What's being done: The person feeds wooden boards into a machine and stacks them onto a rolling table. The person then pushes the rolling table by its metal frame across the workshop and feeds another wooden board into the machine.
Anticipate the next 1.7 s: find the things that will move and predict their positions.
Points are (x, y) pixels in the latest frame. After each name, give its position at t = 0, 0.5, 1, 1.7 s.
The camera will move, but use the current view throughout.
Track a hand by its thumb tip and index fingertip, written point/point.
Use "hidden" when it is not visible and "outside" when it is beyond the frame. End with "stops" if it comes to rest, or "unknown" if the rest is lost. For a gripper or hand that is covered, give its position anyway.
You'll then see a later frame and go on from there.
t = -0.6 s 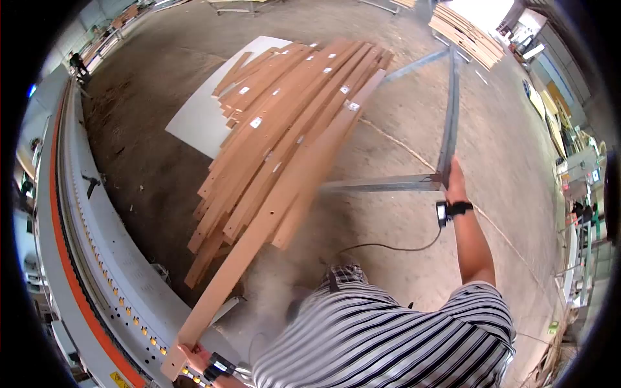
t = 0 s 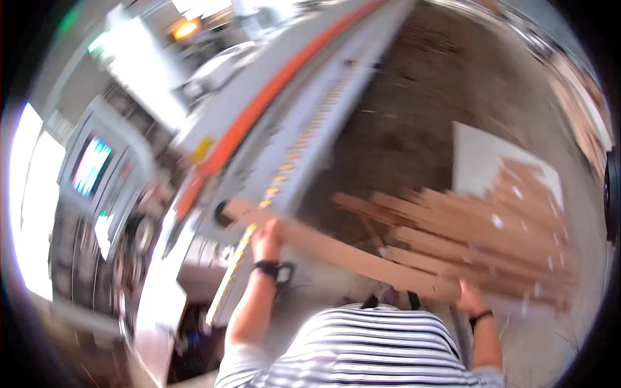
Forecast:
long narrow wooden board: (349, 258) (302, 232) (274, 226) (278, 217)
left hand: (275, 225)/(277, 224) (241, 196)/(233, 206) (231, 188)/(226, 199) (234, 180)/(228, 191)
right hand: (453, 298)/(461, 281) (406, 273)/(416, 260) (377, 273)/(387, 269) (377, 266)/(389, 254)

